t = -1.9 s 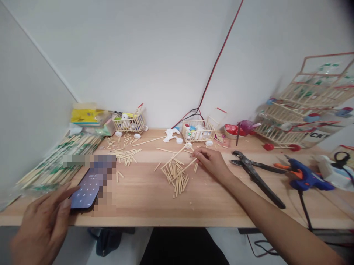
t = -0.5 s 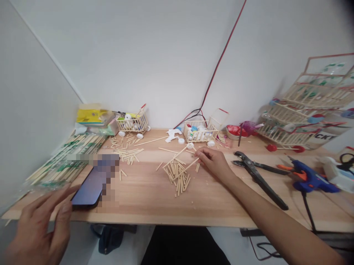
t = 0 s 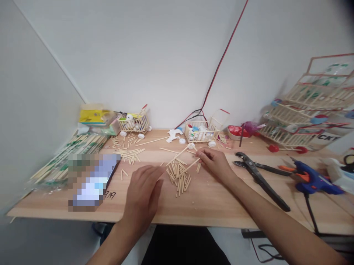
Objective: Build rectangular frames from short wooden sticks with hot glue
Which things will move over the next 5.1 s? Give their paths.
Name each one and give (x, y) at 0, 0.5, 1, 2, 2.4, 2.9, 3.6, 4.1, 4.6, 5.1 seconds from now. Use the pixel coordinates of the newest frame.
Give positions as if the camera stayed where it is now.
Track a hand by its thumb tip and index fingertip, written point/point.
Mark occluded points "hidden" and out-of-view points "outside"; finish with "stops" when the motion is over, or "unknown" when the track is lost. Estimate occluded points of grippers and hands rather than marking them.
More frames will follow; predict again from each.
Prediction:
left hand: (158, 182)/(168, 170) (184, 146)/(187, 137) (175, 139)/(179, 134) (174, 141)/(177, 140) (172, 139)/(174, 143) (176, 143)/(178, 146) (176, 143)/(177, 147) (175, 142)/(174, 153) (176, 144)/(179, 148) (177, 144)/(180, 145)

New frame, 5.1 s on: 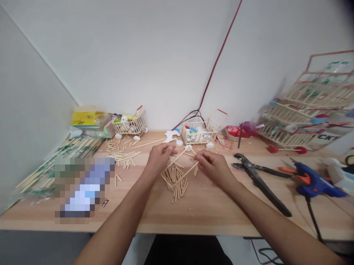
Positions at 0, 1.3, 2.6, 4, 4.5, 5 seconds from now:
rectangular wooden stick frame: (179, 166) (177, 172) (175, 174) stops
left hand: (174, 147)/(177, 148) (183, 153)/(183, 155) (178, 148)/(178, 148) (180, 151)/(179, 155) stops
right hand: (198, 157)/(195, 162) (192, 160)/(192, 165) (190, 161)/(191, 167) stops

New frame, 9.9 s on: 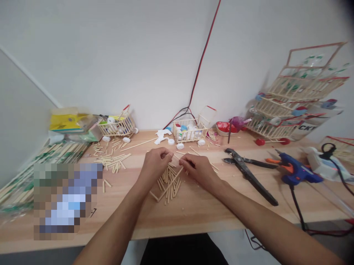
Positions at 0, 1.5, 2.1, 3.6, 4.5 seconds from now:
rectangular wooden stick frame: (166, 177) (166, 176) (165, 175) (166, 162) (169, 153)
left hand: (172, 154)/(172, 160) (171, 155)/(173, 156) (168, 150)/(172, 153) (184, 161)/(184, 165) (165, 144)/(166, 142)
right hand: (181, 162)/(181, 167) (181, 162)/(181, 168) (182, 161)/(182, 167) (187, 152)/(183, 160) (190, 151)/(191, 160)

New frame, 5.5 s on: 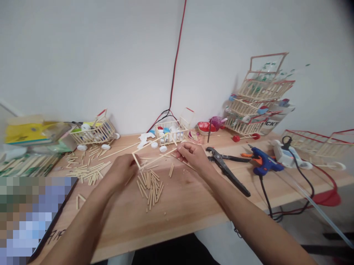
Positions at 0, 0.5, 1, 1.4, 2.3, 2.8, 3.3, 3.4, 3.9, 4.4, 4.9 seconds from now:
rectangular wooden stick frame: (157, 149) (147, 153) (150, 155) (151, 157) (148, 158) (147, 158) (148, 158) (148, 158) (147, 159) (144, 161) (145, 164)
left hand: (138, 164)/(138, 168) (129, 157)/(127, 159) (133, 165)/(131, 168) (138, 164)/(133, 168) (138, 166)/(136, 161) (138, 166)/(135, 161) (138, 166)/(135, 161) (138, 166)/(135, 161) (141, 167)/(136, 156) (145, 162)/(140, 158) (145, 163)/(140, 162)
right hand: (177, 147)/(177, 154) (172, 154)/(172, 160) (173, 152)/(173, 160) (172, 153)/(172, 161) (169, 155)/(170, 163) (168, 156)/(169, 163) (168, 155)/(169, 163) (168, 155)/(170, 163) (168, 156)/(169, 164) stops

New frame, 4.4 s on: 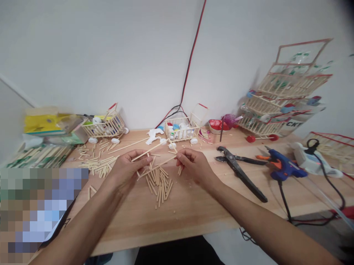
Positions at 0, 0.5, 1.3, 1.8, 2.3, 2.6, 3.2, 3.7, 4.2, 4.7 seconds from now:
left hand: (155, 159)/(149, 154) (156, 159)/(150, 158) (161, 155)/(157, 150) (166, 151)/(161, 146) (168, 151)/(163, 144) (168, 150)/(163, 143) (168, 150)/(163, 144) (170, 152)/(166, 147) (165, 150)/(165, 145) (172, 162)/(171, 165)

